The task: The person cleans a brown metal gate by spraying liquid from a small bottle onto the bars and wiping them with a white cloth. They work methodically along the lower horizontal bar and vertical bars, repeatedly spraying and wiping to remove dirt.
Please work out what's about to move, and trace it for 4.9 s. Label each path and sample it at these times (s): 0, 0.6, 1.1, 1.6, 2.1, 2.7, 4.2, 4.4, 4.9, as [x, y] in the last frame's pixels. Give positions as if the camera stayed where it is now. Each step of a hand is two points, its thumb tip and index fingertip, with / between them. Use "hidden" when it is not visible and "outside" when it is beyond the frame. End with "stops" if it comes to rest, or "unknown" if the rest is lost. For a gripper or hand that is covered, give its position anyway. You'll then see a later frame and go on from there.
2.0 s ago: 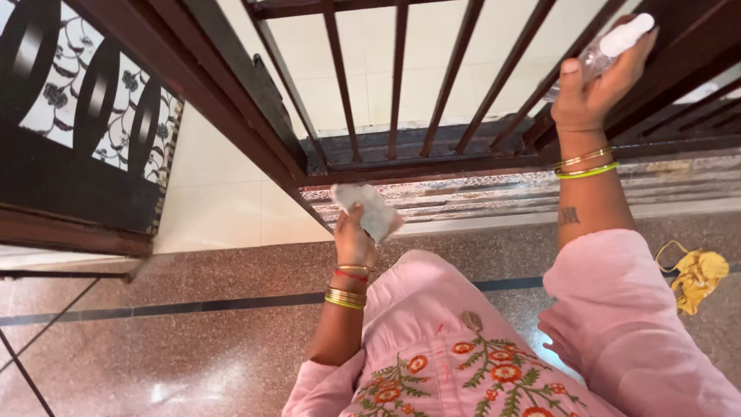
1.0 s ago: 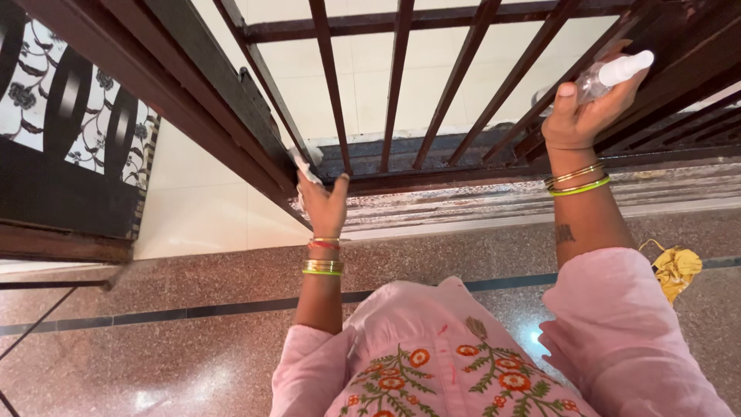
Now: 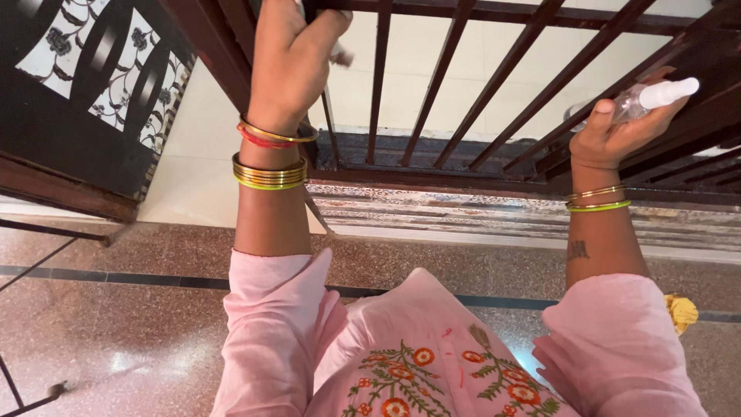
white cloth: [330, 44] [324, 17] [343, 33] [346, 72] [346, 98] [352, 130] [390, 155] [432, 97] [449, 132]
small clear spray bottle: [632, 103] [639, 98] [635, 103] [635, 104] [639, 104] stops
left hand: [342, 7]/[339, 3] [370, 1]/[353, 1] [378, 45]/[360, 16] [375, 85]/[361, 73] [374, 105]/[363, 96] [375, 135]/[367, 121] [393, 154]/[381, 142] [434, 114]/[418, 87] [460, 134]/[453, 114]
right hand: [605, 107]/[686, 89] [610, 108]/[696, 85] [608, 109]/[686, 79] [606, 111]/[677, 76] [611, 111]/[690, 83] [614, 111]/[696, 83] [614, 109]/[692, 81] [616, 110]/[689, 83] [613, 105]/[696, 80]

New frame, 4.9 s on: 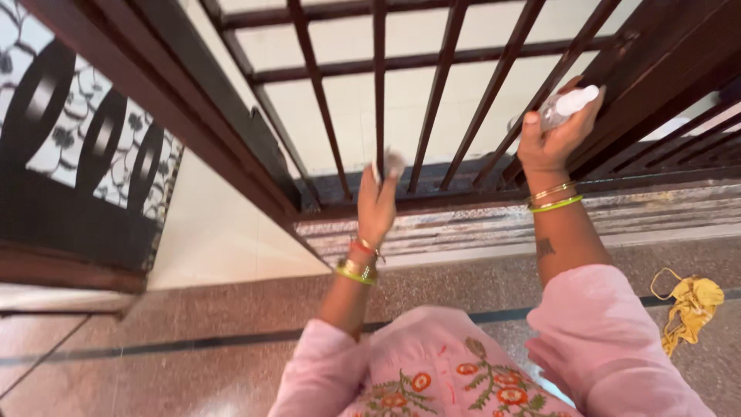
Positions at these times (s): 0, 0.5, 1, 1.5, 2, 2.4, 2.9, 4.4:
white cloth: [388, 166] [378, 179] [397, 175] [439, 85] [423, 136] [414, 172] [409, 192] [477, 74]
small clear spray bottle: [557, 111] [552, 111] [552, 104] [553, 103] [550, 107] [551, 106] [552, 103] [535, 101]
left hand: [396, 166]/[389, 149] [399, 176]/[381, 159] [417, 181]/[408, 156] [464, 103]/[455, 80] [445, 145]/[439, 139] [430, 185]/[424, 166] [410, 206]/[416, 178] [500, 95]/[465, 61]
right hand: [528, 117]/[598, 81] [524, 115]/[596, 82] [523, 113]/[586, 75] [523, 109]/[564, 78] [521, 113]/[586, 77] [520, 113]/[590, 79] [523, 109]/[594, 73] [509, 101]/[551, 75]

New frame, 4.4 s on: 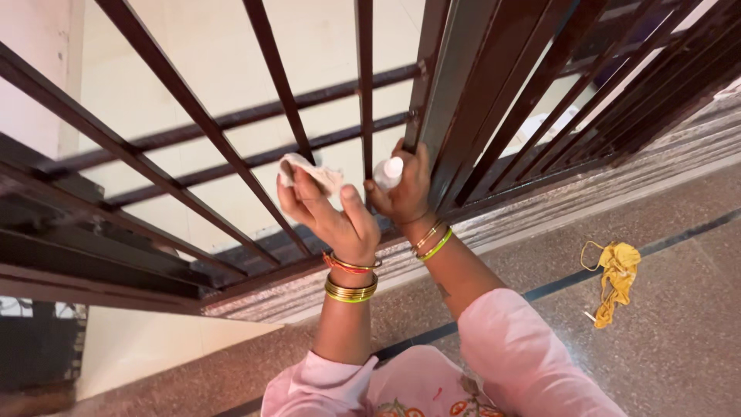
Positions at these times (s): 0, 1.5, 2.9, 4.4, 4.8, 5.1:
white cloth: [313, 175] [339, 222] [364, 243] [365, 158] [362, 168] [364, 215]
left hand: [341, 188]/[297, 166] [334, 221]/[336, 212] [388, 259]/[375, 245] [374, 168]/[365, 154] [371, 178]/[365, 162] [371, 223]/[364, 215]
right hand: [364, 179]/[396, 148] [369, 184]/[399, 150] [368, 187]/[398, 159] [381, 189]/[398, 155] [379, 179]/[395, 157] [379, 196]/[393, 156]

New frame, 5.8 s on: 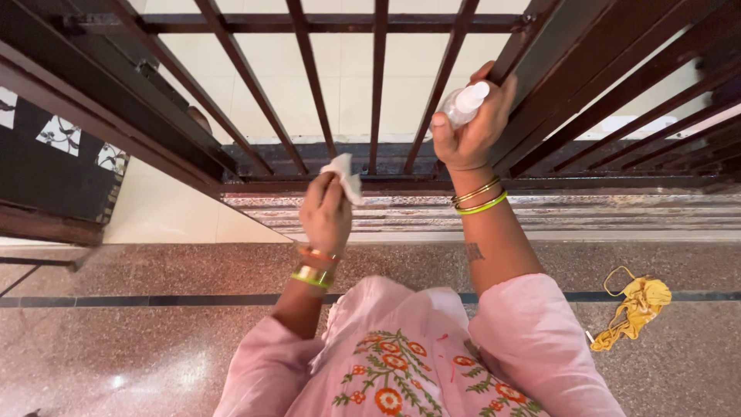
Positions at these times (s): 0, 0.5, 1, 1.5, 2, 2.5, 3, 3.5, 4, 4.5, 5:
white cloth: [344, 176] [346, 170] [345, 172] [309, 188] [307, 176] [309, 169] [284, 194] [266, 171] [271, 168] [195, 199] [234, 172]
small clear spray bottle: [461, 107] [460, 106] [461, 104] [459, 100] [459, 101] [457, 100] [461, 98] [462, 97] [460, 97] [471, 114] [493, 115]
left hand: [346, 180]/[340, 174] [372, 190]/[356, 155] [355, 192]/[359, 161] [311, 202]/[304, 183] [327, 203]/[318, 164] [327, 181]/[327, 155] [290, 198]/[295, 181] [286, 188]/[286, 155] [289, 182]/[289, 156] [213, 212]/[199, 198] [250, 189]/[249, 148]
right hand: [437, 115]/[469, 82] [433, 113]/[470, 84] [433, 112]/[472, 82] [430, 107]/[467, 77] [430, 108]/[465, 78] [431, 106]/[468, 75] [434, 106]/[471, 76] [432, 104]/[471, 78] [433, 107]/[473, 67] [445, 124]/[507, 90] [469, 120]/[532, 99]

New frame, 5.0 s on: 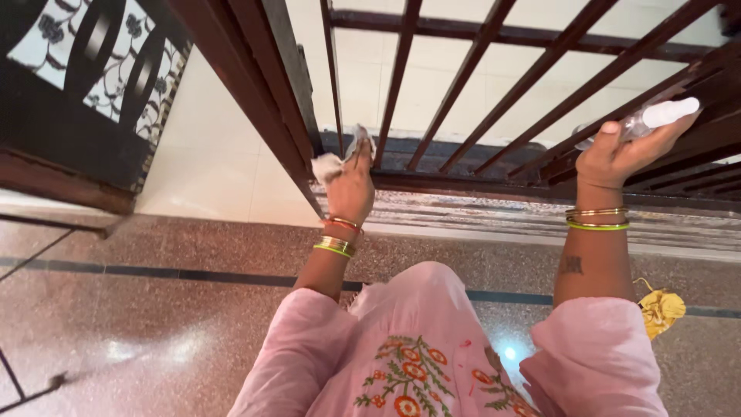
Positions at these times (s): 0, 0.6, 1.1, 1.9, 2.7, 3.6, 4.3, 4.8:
white cloth: [343, 156] [354, 177] [386, 166] [366, 190] [455, 187] [349, 171] [464, 173] [471, 156]
small clear spray bottle: [639, 124] [635, 129] [623, 126] [553, 121] [570, 124] [575, 124] [569, 122] [566, 125]
left hand: [356, 175]/[361, 134] [363, 190]/[373, 177] [395, 181]/[400, 168] [422, 194]/[388, 179] [487, 218]/[473, 180] [390, 195]/[359, 165] [498, 221]/[479, 175] [493, 206]/[498, 157]
right hand: [610, 127]/[690, 112] [610, 132]/[679, 117] [601, 128]/[677, 112] [525, 128]/[557, 102] [544, 127]/[584, 102] [549, 131]/[608, 97] [544, 130]/[587, 93] [538, 131]/[573, 107]

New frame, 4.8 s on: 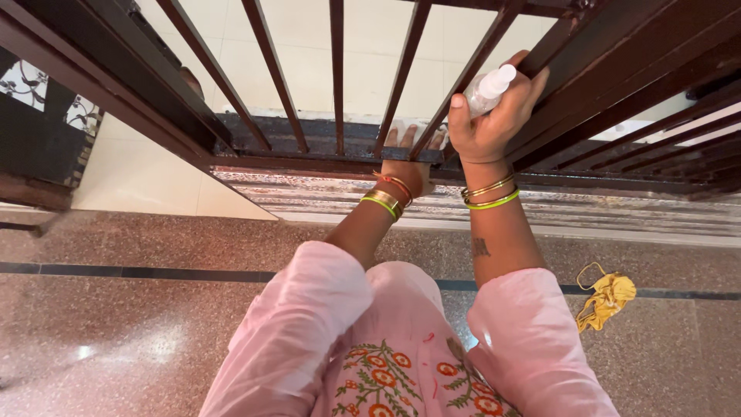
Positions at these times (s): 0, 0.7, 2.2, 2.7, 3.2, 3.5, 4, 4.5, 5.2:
white cloth: [412, 133] [416, 134] [271, 173] [186, 164] [230, 136] [233, 134] [257, 120] [253, 111] outside
small clear spray bottle: [485, 91] [495, 81] [504, 79] [524, 82] [530, 90] [534, 96] [538, 92] [541, 87] [534, 86]
left hand: [436, 185]/[440, 134] [437, 182]/[441, 133] [270, 178]/[286, 157] [189, 174]/[183, 157] [257, 157]/[236, 136] [267, 154]/[238, 126] [268, 130]/[260, 104] [255, 140]/[251, 102] outside
right hand: [455, 99]/[494, 72] [464, 90]/[510, 54] [481, 79]/[525, 52] [506, 85]/[567, 67] [511, 92]/[577, 78] [514, 100]/[584, 82] [519, 96]/[588, 83] [521, 88]/[592, 71] [511, 89]/[586, 71]

